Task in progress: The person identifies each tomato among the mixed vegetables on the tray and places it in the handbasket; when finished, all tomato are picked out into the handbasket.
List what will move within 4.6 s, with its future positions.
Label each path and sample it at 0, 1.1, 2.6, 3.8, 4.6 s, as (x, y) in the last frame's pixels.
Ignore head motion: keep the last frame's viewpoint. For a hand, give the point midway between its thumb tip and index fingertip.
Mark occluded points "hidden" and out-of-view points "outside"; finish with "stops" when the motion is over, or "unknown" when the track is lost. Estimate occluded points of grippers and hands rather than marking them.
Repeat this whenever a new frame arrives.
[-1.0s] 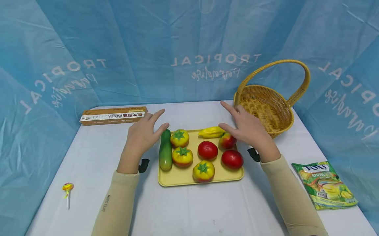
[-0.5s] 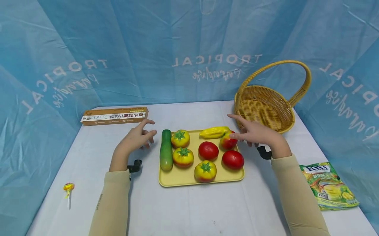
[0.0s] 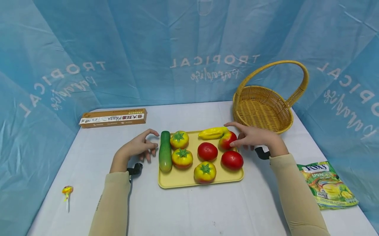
red tomato with yellow top: (227, 140) (227, 141) (253, 106) (253, 116) (259, 113)
right hand: (224, 136) (223, 139) (251, 102) (247, 106) (228, 138)

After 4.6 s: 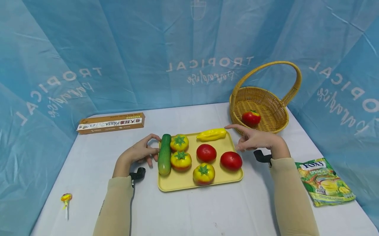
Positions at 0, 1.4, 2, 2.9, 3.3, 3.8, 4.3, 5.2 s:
red tomato: (231, 161) (230, 161) (230, 157) (235, 121) (249, 107) (247, 112) (247, 115) (243, 117)
right hand: (226, 139) (224, 157) (225, 153) (234, 119) (247, 106) (246, 110) (244, 113) (245, 109)

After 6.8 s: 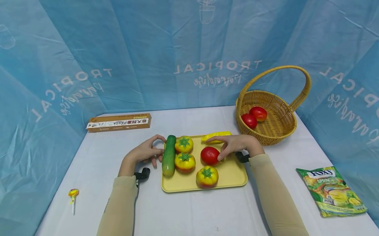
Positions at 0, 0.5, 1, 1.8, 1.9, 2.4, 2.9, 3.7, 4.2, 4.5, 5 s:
red tomato with yellow top: (210, 155) (210, 156) (210, 156) (211, 151) (212, 149) (223, 137) (235, 123) (257, 112) (260, 112) stops
right hand: (207, 150) (205, 152) (205, 153) (207, 149) (208, 147) (220, 135) (233, 122) (255, 110) (258, 110) stops

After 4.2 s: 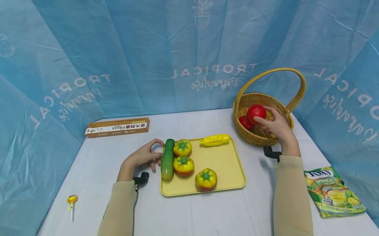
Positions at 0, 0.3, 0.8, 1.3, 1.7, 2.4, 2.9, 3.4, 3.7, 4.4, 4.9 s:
red tomato with yellow top: (256, 114) (257, 116) (258, 115) (266, 128) stops
right hand: (255, 112) (255, 113) (257, 112) (258, 112) (255, 106) (215, 134) (206, 162) (204, 170) (204, 172) (203, 176) (203, 177)

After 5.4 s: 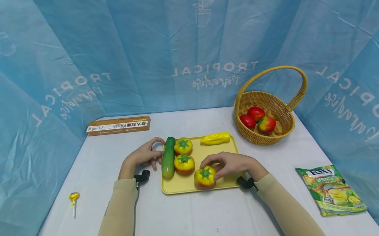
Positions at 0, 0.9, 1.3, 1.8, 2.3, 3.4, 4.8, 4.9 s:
yellow tomato with green stem: (205, 177) (226, 126) (244, 111) (256, 103) (259, 108) (261, 113) stops
right hand: (203, 172) (226, 125) (243, 111) (255, 102) (256, 106) (256, 108) (198, 125) (193, 132)

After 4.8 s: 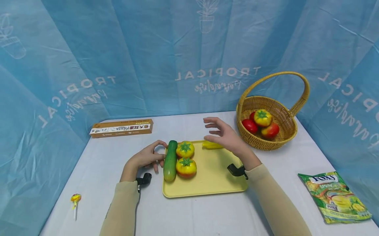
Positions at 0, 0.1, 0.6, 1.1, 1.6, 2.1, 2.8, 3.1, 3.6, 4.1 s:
yellow tomato with green stem: (186, 168) (186, 168) (186, 168) (186, 168) (186, 168) (185, 169) (192, 156) (204, 140) (236, 121) (248, 119)
right hand: (200, 128) (196, 135) (188, 159) (185, 163) (182, 165) (182, 166) (188, 154) (202, 138) (234, 118) (246, 117)

